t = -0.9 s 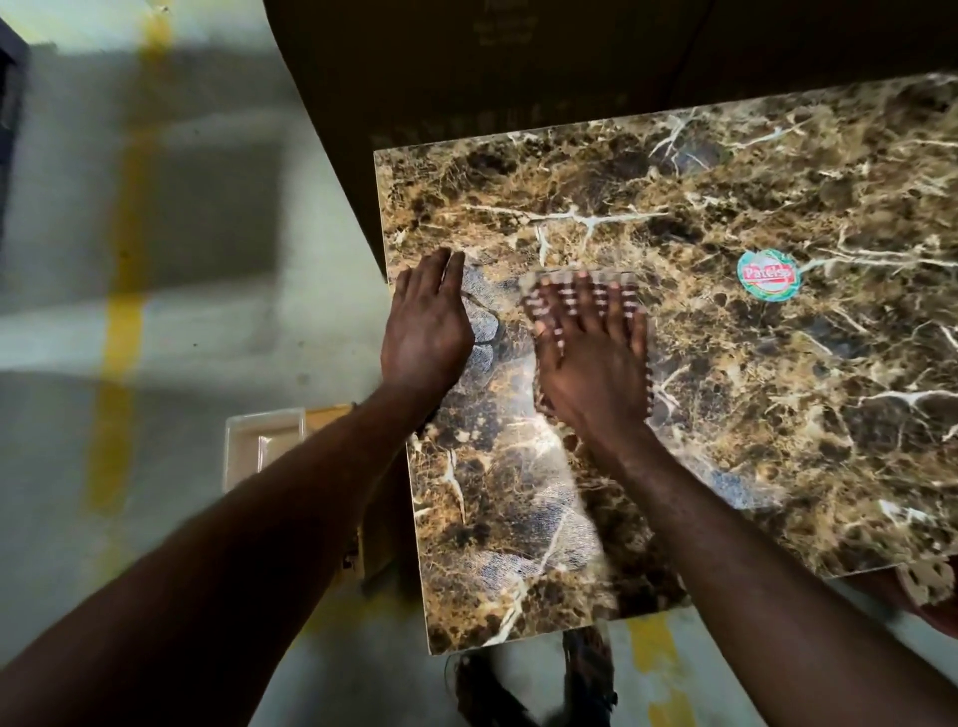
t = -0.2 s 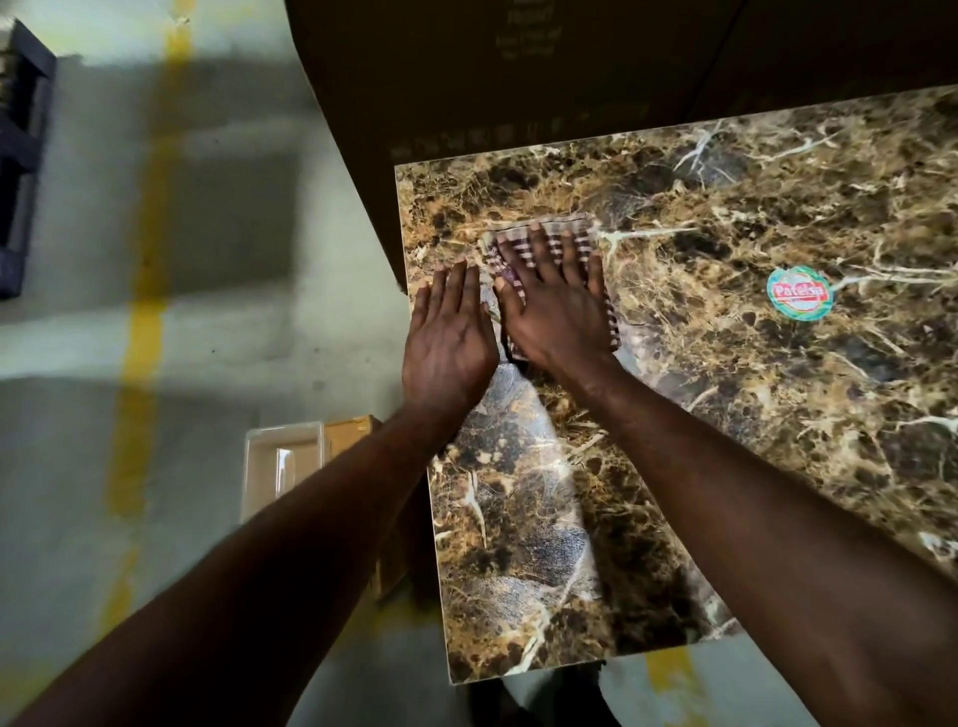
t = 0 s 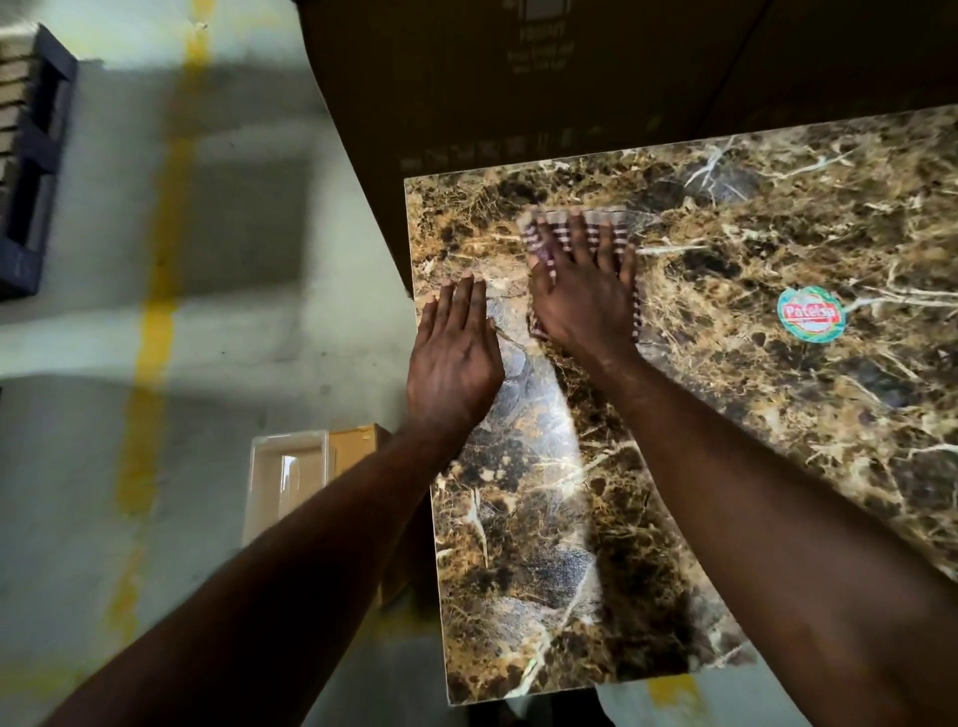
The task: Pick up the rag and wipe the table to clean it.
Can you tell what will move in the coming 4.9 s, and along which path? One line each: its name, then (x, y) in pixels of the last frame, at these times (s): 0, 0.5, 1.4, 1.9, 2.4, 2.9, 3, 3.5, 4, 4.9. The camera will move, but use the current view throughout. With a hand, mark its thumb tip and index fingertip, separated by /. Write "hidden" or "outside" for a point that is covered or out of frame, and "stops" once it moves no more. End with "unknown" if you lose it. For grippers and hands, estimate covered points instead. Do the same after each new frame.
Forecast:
purple and white checkered rag: (582, 274) (596, 219) (444, 212) (481, 247) (489, 299) (482, 380) (467, 402) (475, 460) (485, 545) (658, 624)
left hand: (489, 319)/(473, 278) (490, 318)/(474, 275) (451, 293)/(414, 252) (427, 293)/(406, 259) (392, 395)/(389, 357) (372, 429)/(381, 397) (372, 434)/(381, 400) (375, 442)/(385, 415) (393, 480)/(424, 449) (438, 492)/(448, 460)
right hand: (537, 257)/(552, 214) (556, 205)/(573, 166) (397, 208)/(403, 169) (431, 232)/(446, 188) (439, 289)/(457, 243) (432, 367)/(450, 314) (412, 396)/(423, 340) (421, 457)/(438, 396) (433, 549)/(451, 483) (621, 642)/(631, 563)

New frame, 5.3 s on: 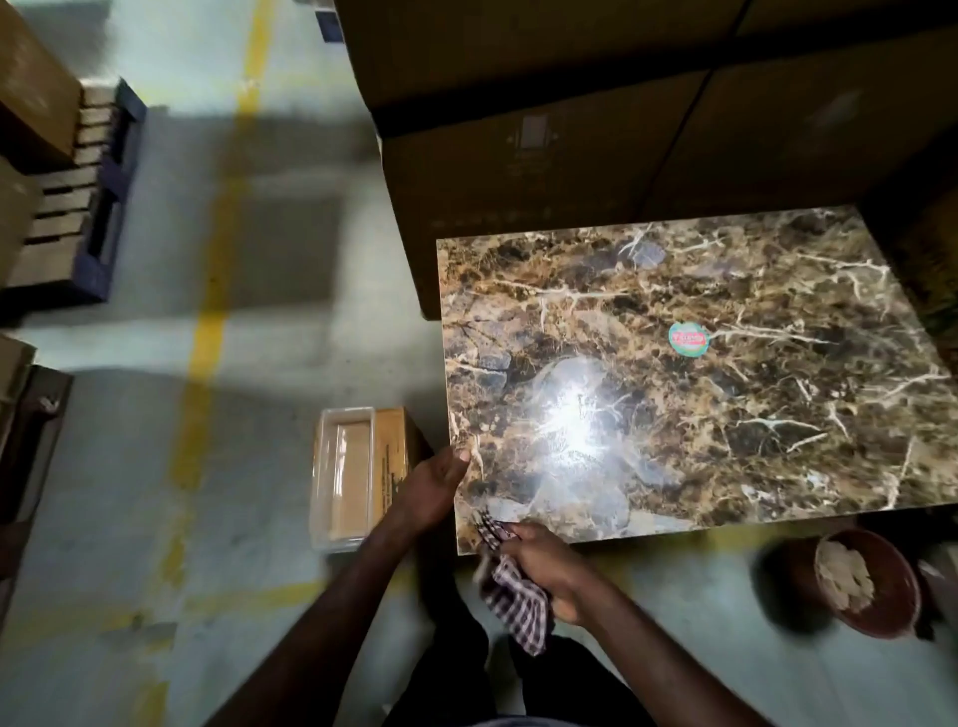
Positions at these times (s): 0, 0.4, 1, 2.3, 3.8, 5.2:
purple and white checkered rag: (512, 589) (545, 482) (543, 280) (581, 220) (336, 432) (340, 509)
left hand: (475, 446)/(478, 453) (478, 393)/(497, 394) (461, 211)/(444, 198) (524, 217)/(535, 168) (339, 476)/(296, 432) (336, 540)/(305, 553)
right hand: (503, 559)/(488, 546) (539, 437)/(508, 442) (616, 250)/(594, 228) (648, 220)/(648, 152) (356, 391)/(329, 361) (339, 484)/(334, 470)

